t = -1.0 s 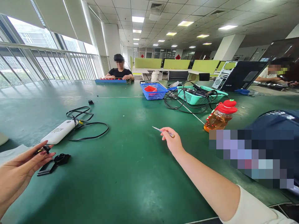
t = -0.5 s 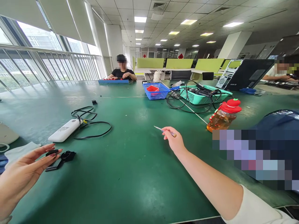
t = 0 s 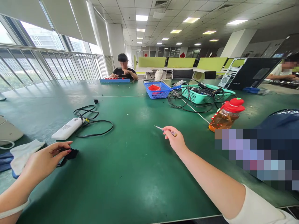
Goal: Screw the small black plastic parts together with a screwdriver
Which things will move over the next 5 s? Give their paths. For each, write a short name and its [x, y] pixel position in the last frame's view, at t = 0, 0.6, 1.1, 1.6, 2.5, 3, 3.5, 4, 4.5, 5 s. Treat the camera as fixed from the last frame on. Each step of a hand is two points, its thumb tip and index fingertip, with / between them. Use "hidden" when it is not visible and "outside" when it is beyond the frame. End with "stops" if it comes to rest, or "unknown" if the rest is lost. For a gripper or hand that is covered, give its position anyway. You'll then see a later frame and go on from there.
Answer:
clear-handled screwdriver: [166, 131] [166, 131] [165, 131] [165, 131] [165, 131] [164, 132] [163, 132] [163, 141] [156, 152] [155, 152]
black plastic housing: [71, 154] [71, 154] [71, 156] [72, 157] [71, 155] [81, 152] [92, 150] [147, 136] stops
thin black plastic frame: [61, 162] [61, 162] [60, 162] [64, 152] hidden hidden hidden hidden hidden hidden
right hand: [165, 130]/[162, 131] [164, 131]/[162, 131] [164, 131]/[161, 132] [164, 131]/[161, 132] [164, 132]/[161, 132] [163, 132]/[160, 133] [161, 132]/[159, 134] [158, 141]/[159, 143] [149, 152]/[152, 154] [148, 152]/[152, 154]

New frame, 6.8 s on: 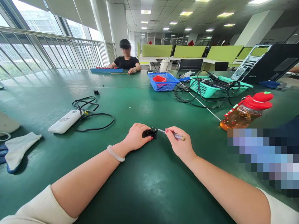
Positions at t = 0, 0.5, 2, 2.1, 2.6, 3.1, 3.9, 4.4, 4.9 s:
small black plastic insert: [155, 130] [155, 130] [155, 130] [155, 130] [155, 130] [151, 132] [108, 152] [80, 146] [58, 141]
black plastic housing: [149, 133] [149, 134] [149, 132] [150, 134] [149, 131] hidden hidden [67, 146] [67, 146]
left hand: [152, 138]/[152, 131] [151, 140]/[151, 131] [152, 134]/[155, 124] [149, 129]/[153, 122] [150, 132]/[151, 127] [150, 137]/[151, 123] [108, 153]/[112, 150] unknown
right hand: [166, 129]/[167, 136] [161, 132]/[163, 140] [165, 133]/[164, 139] [168, 131]/[167, 137] [163, 132]/[163, 131] [171, 128]/[168, 135] [172, 129]/[168, 135] [170, 131]/[167, 137] [169, 131]/[166, 137]

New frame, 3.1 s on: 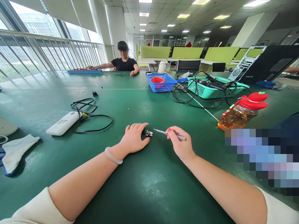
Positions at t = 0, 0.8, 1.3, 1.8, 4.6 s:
small black plastic insert: [149, 133] [106, 153] [78, 147] [56, 143] hidden
black plastic housing: hidden hidden [66, 148] [66, 148] [64, 155]
left hand: [148, 137]/[149, 124] [106, 154]/[111, 151] unknown
right hand: [168, 129]/[165, 135] [169, 129]/[166, 136] [168, 131]/[165, 138] [166, 132]/[164, 138] [163, 134]/[160, 139]

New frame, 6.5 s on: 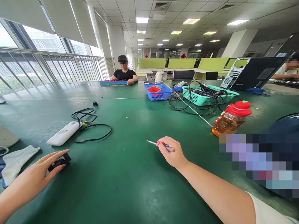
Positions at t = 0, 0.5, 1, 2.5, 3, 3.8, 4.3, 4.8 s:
clear-handled screwdriver: [161, 146] [161, 146] [161, 146] [154, 149] [154, 149] [154, 149] [154, 150] [148, 149]
black plastic housing: [62, 162] [63, 162] [62, 163] [146, 146] [147, 145] [147, 146] [147, 145] [145, 143]
left hand: [63, 162]/[68, 150] [64, 163]/[68, 150] [63, 161]/[65, 157] [147, 150]/[150, 137] [147, 150]/[151, 138] [147, 151]/[151, 138] [147, 149]/[150, 140] [145, 146]/[149, 138]

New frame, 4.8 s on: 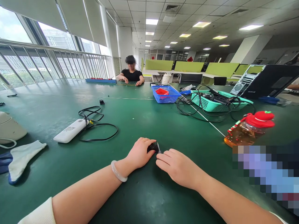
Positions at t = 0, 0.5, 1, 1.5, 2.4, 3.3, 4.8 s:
clear-handled screwdriver: [161, 156] [157, 168] [159, 166] [159, 167] [168, 153] [169, 145] [167, 147]
right hand: [165, 162]/[161, 165] [162, 177]/[156, 180] [161, 171]/[158, 173] [157, 169]/[156, 168] [167, 153]/[166, 154] [169, 143]/[168, 144] [168, 146]/[166, 146]

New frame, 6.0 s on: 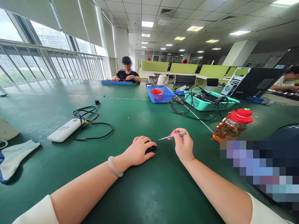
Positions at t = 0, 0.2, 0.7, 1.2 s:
black plastic housing: [151, 149] [151, 150] [95, 162] [68, 163]
left hand: [155, 154]/[158, 147] [151, 152]/[155, 149] [99, 163]/[102, 158] [73, 165]/[75, 159]

